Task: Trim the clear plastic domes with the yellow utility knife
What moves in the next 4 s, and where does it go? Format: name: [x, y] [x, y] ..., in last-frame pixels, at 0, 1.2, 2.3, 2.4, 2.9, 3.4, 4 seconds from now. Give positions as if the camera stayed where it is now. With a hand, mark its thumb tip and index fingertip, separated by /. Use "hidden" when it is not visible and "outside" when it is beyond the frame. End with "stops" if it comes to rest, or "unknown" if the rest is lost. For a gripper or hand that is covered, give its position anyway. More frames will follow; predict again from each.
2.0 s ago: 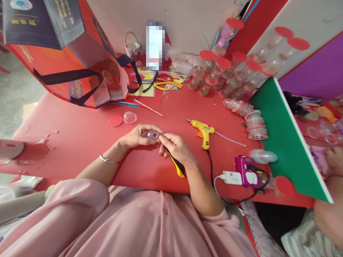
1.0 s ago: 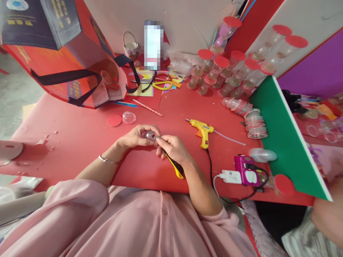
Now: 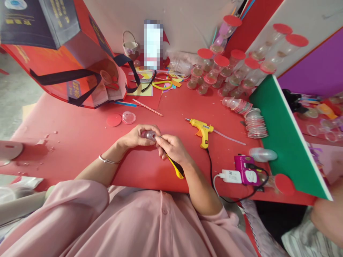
left hand: [154, 145]/[159, 137] [153, 140]/[155, 129] [153, 143]/[157, 134] [153, 142]/[158, 134] [152, 143]/[160, 135] stops

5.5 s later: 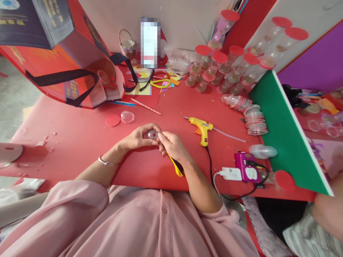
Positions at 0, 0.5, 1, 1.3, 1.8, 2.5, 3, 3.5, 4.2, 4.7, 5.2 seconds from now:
clear plastic dome: [152, 134] [152, 133] [152, 132] [153, 130] [153, 129] [149, 126] [147, 122] [145, 122] [146, 124] stops
yellow utility knife: [173, 159] [172, 159] [172, 157] [172, 156] [174, 164] [168, 136] [167, 127] [168, 133] stops
left hand: [157, 144]/[159, 133] [156, 143]/[158, 132] [155, 140]/[156, 130] [155, 136]/[159, 127] [156, 136]/[159, 125] [155, 133]/[153, 121] [150, 129]/[151, 117] [153, 131]/[149, 117] [156, 131]/[151, 122] stops
right hand: [157, 133]/[158, 142] [158, 133]/[158, 141] [159, 133]/[157, 140] [159, 133]/[158, 141] [157, 135]/[157, 143] [170, 128]/[165, 125] [167, 131]/[163, 122] [166, 136]/[158, 126] stops

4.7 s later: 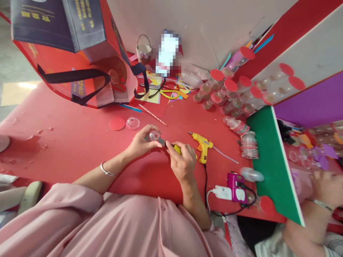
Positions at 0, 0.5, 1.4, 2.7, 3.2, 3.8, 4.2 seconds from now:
left hand: [163, 146]/[158, 133] [163, 146]/[160, 135] [164, 147]/[160, 136] [163, 146]/[160, 136] [164, 149]/[160, 139] [153, 127]/[155, 135] [160, 141]/[156, 136]
right hand: [171, 150]/[165, 141] [172, 150]/[165, 141] [171, 150]/[165, 142] [172, 150]/[166, 142] [173, 150]/[166, 142] [172, 150]/[167, 142] [175, 149]/[172, 138]

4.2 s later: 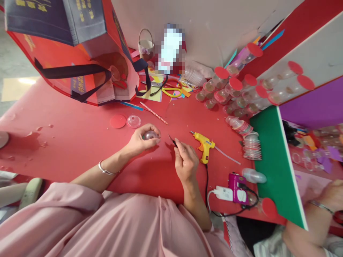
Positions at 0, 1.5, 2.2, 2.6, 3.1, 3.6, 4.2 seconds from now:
clear plastic dome: [150, 136] [158, 133] [149, 138] [149, 138] [149, 138] [149, 138] [152, 132]
yellow utility knife: [175, 144] [185, 149] [189, 165] [215, 193] [228, 205] [209, 175] [180, 132]
left hand: [161, 140]/[157, 135] [161, 126]/[159, 127] [163, 170]/[159, 143] outside/[204, 239] outside unknown
right hand: [177, 149]/[174, 138] [186, 157]/[189, 146] [190, 176]/[193, 161] [213, 207]/[222, 189] [225, 215]/[239, 202] [205, 185]/[214, 170] [181, 141]/[185, 128]

